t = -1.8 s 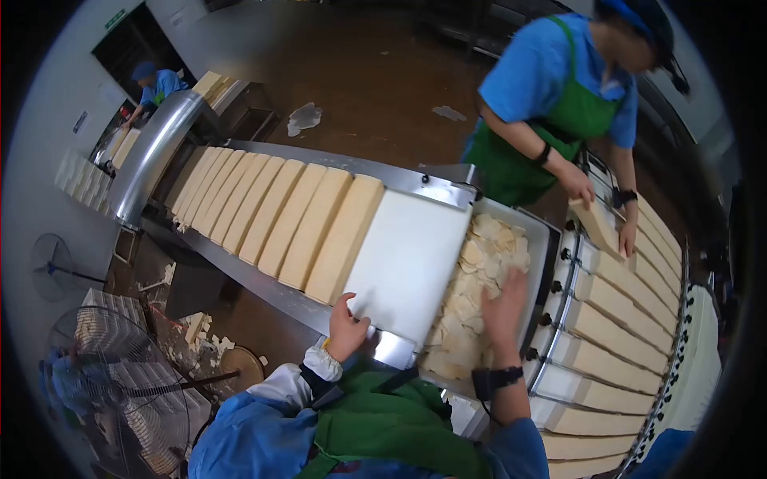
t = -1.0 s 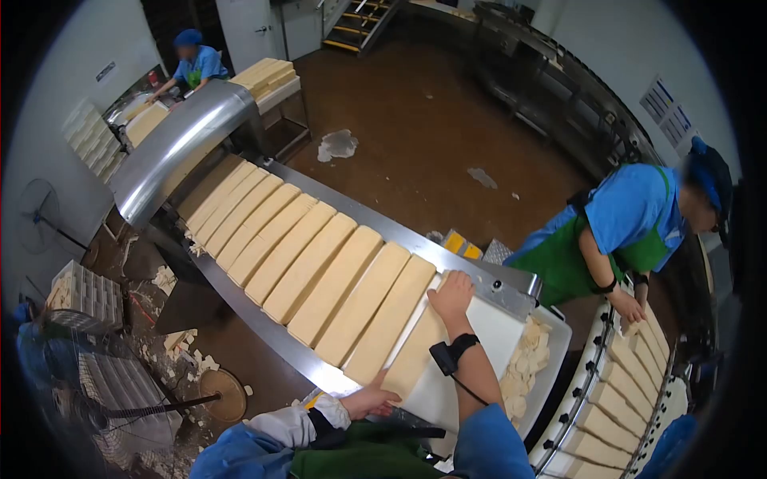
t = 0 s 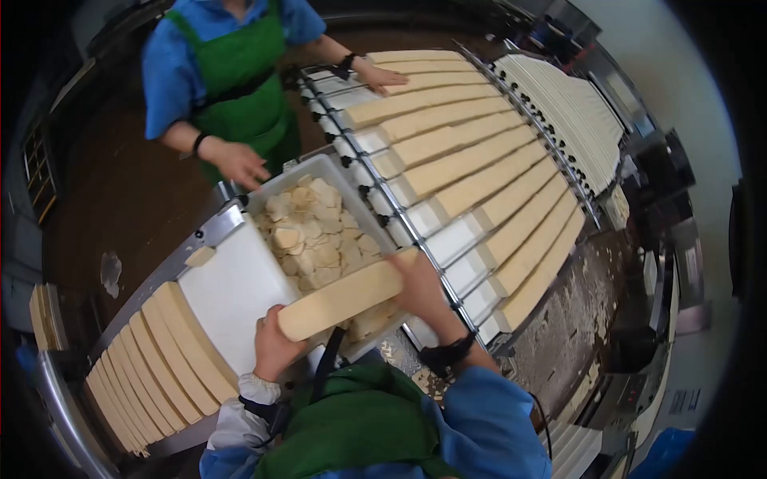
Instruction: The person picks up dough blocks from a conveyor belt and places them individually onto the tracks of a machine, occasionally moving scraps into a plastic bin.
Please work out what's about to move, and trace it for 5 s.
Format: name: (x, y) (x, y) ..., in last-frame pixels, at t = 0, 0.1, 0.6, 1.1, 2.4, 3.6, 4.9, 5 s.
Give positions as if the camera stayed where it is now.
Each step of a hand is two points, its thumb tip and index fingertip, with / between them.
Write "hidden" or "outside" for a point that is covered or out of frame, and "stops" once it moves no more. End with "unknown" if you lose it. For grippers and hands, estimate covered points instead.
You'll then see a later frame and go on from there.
long pale dough block: (344, 297) (423, 278) (535, 228) (522, 244) (506, 264) hidden hidden hidden
long pale dough block: (159, 365) (159, 365) (159, 365) (159, 365) (159, 365) (201, 366) (435, 346) (457, 351)
left hand: (305, 340)/(284, 308) (351, 334)/(329, 295) (436, 291)/(408, 252) (402, 281)/(384, 256) (350, 327)/(332, 301) (236, 408)/(227, 396) (392, 395)/(382, 349) (424, 405)/(412, 362)
right hand: (393, 289)/(387, 258) (439, 275)/(437, 240) (478, 239)/(482, 214) (446, 268)/(457, 255) (462, 273)/(494, 247) (168, 321)/(160, 304) (483, 328)/(481, 296) (496, 331)/(491, 300)

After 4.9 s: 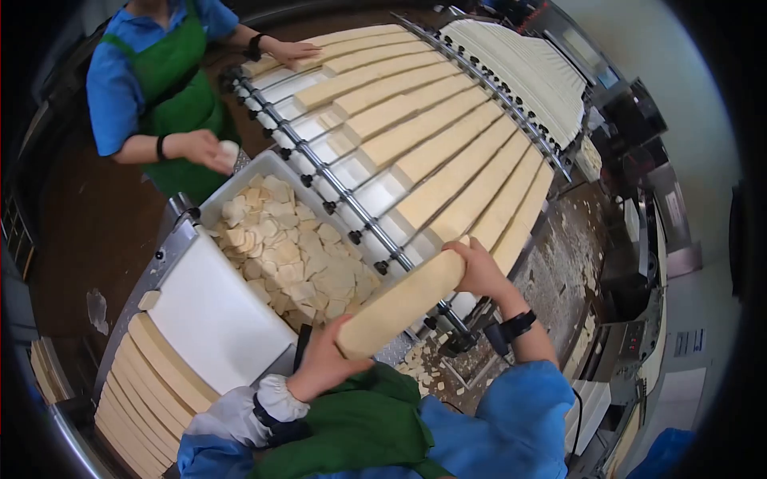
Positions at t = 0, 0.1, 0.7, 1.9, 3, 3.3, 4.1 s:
long pale dough block: (401, 305) (439, 305) (510, 293) (522, 294) (532, 284) (511, 275) hidden
left hand: (368, 362)/(350, 317) (402, 369)/(383, 327) (437, 344)/(415, 310) (459, 331)/(452, 309) (429, 324)/(426, 310) (322, 315)/(303, 297) (226, 404)/(210, 405)
right hand: (452, 283)/(444, 250) (467, 286)/(457, 255) (470, 288)/(472, 272) (491, 293)/(492, 279) (459, 312)/(479, 280) (455, 311)/(475, 275) (225, 327)/(198, 302)

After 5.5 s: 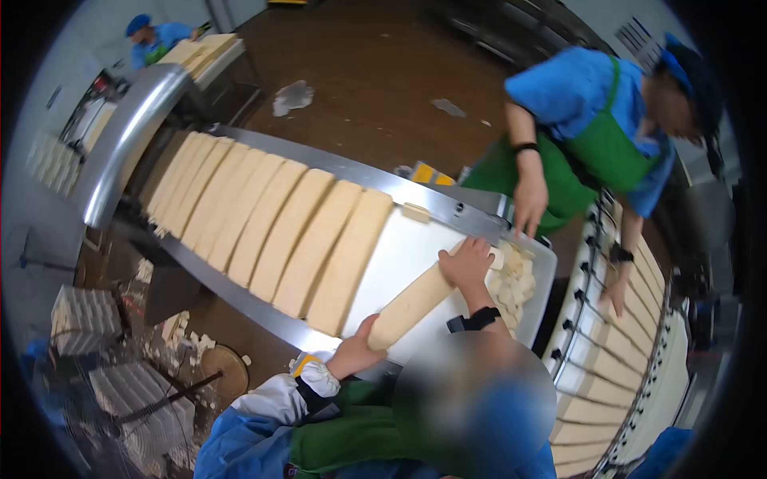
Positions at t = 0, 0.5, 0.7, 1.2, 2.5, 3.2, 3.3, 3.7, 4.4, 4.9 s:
long pale dough block: (415, 302) (475, 339) (552, 367) (583, 382) (586, 368) (595, 365) hidden hidden hidden hidden
long pale dough block: (316, 248) (316, 248) (316, 248) (316, 248) (316, 248) (316, 248) (316, 248) (349, 264) (354, 276) (407, 321)
left hand: (385, 352)/(375, 313) (419, 346)/(422, 320) (506, 368)/(521, 338) (569, 390)/(576, 355) (549, 369)/(559, 346) (440, 368)/(432, 341) (395, 363)/(380, 337) (328, 345)/(306, 312) (338, 337)/(326, 303) (352, 341)/(357, 301)
right hand: (444, 255)/(468, 244) (502, 352)/(518, 330) (562, 381)/(582, 362) (580, 378)/(594, 376) (577, 352)/(603, 347) (560, 335)/(593, 327) (514, 326)/(540, 305) (380, 250)/(388, 223) (365, 218)/(384, 202) (433, 339)/(478, 303)

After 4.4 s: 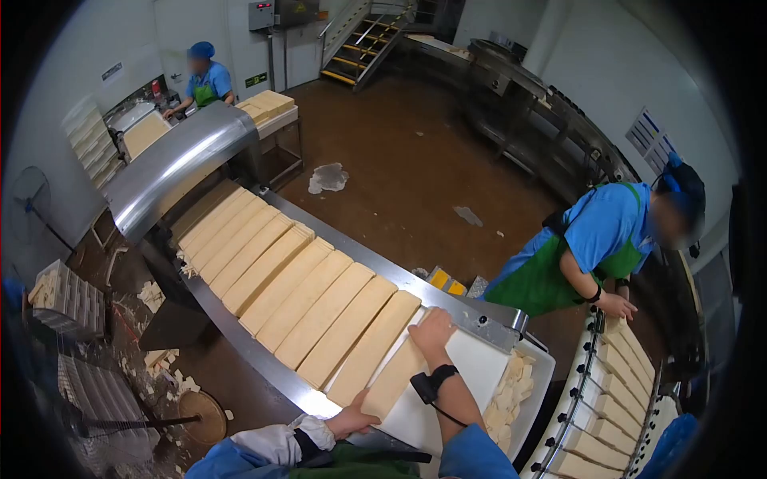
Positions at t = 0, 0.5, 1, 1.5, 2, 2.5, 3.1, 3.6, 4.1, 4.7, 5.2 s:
long pale dough block: (398, 372) (444, 414) outside outside outside outside outside (582, 477) hidden hidden hidden
long pale dough block: (348, 331) (348, 331) (348, 331) (348, 331) (348, 331) (348, 331) (348, 331) (348, 331) (377, 357) (383, 365) (421, 410)
left hand: (382, 422)/(368, 392) (389, 426)/(399, 393) (469, 473)/(492, 449) outside outside outside outside/(519, 461) (388, 440)/(380, 418) (350, 417)/(336, 384) (365, 415)/(351, 387) (372, 417)/(380, 389)
right hand: (416, 326)/(434, 314) (459, 428)/(498, 401) outside outside outside outside outside (541, 455)/(566, 443) (394, 328)/(410, 306) (396, 322)/(419, 308) (440, 435)/(474, 402)

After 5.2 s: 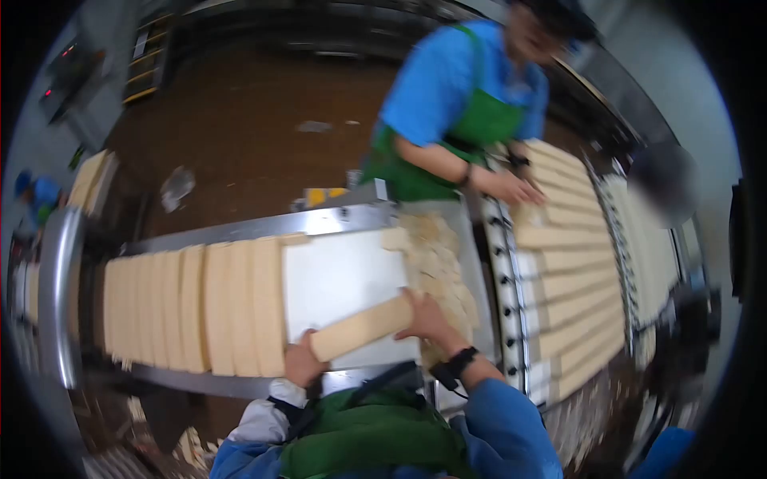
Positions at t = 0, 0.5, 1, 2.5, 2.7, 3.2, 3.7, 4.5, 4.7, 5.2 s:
long pale dough block: (362, 327) (458, 336) (545, 391) (567, 402) (567, 403) (575, 398) (561, 403) (568, 389) hidden hidden
long pale dough block: (243, 308) (243, 308) (243, 308) (243, 308) (243, 308) (243, 308) (243, 308) (243, 308) (291, 306) (297, 315)
left hand: (330, 361)/(316, 333) (394, 358)/(388, 327) (509, 421)/(502, 395) (540, 413)/(535, 400) (544, 416)/(539, 404) (537, 404)/(531, 394) (526, 406)/(529, 395) (327, 372)/(302, 358) (309, 375)/(280, 361) (315, 379)/(290, 352)
right hand: (398, 336)/(403, 289) (478, 339)/(484, 314) (548, 390)/(554, 364) (551, 400)/(555, 390) (556, 400)/(558, 390) (556, 403)/(564, 392) (542, 407)/(547, 394) (413, 314)/(411, 300) (323, 295)/(317, 272) (279, 268)/(283, 243)

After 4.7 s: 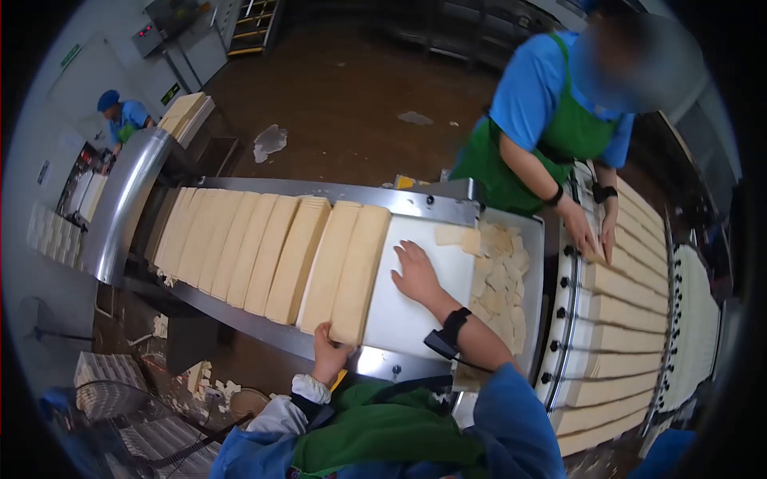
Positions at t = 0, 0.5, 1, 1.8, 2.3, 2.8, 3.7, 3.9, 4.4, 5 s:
long pale dough block: (360, 274) (358, 280) (408, 292) (553, 343) (592, 338) (572, 328) (586, 367) (588, 366) (592, 366) (597, 363)
left hand: (352, 344)/(330, 322) (357, 348)/(343, 316) (379, 345)/(368, 304) (497, 350)/(505, 318) (580, 355)/(584, 309) (539, 320)/(533, 297) (570, 370)/(576, 353) (569, 369)/(577, 352) (569, 369)/(577, 353) (572, 364)/(578, 348)
right hand: (395, 272)/(397, 248) (361, 235)/(372, 213) (441, 253)/(467, 239) (569, 357)/(584, 332) (591, 343)/(602, 326) (577, 340)/(585, 339) (585, 354)/(582, 361) (587, 351)/(585, 363) (590, 354)/(597, 362) (581, 359)/(599, 357)

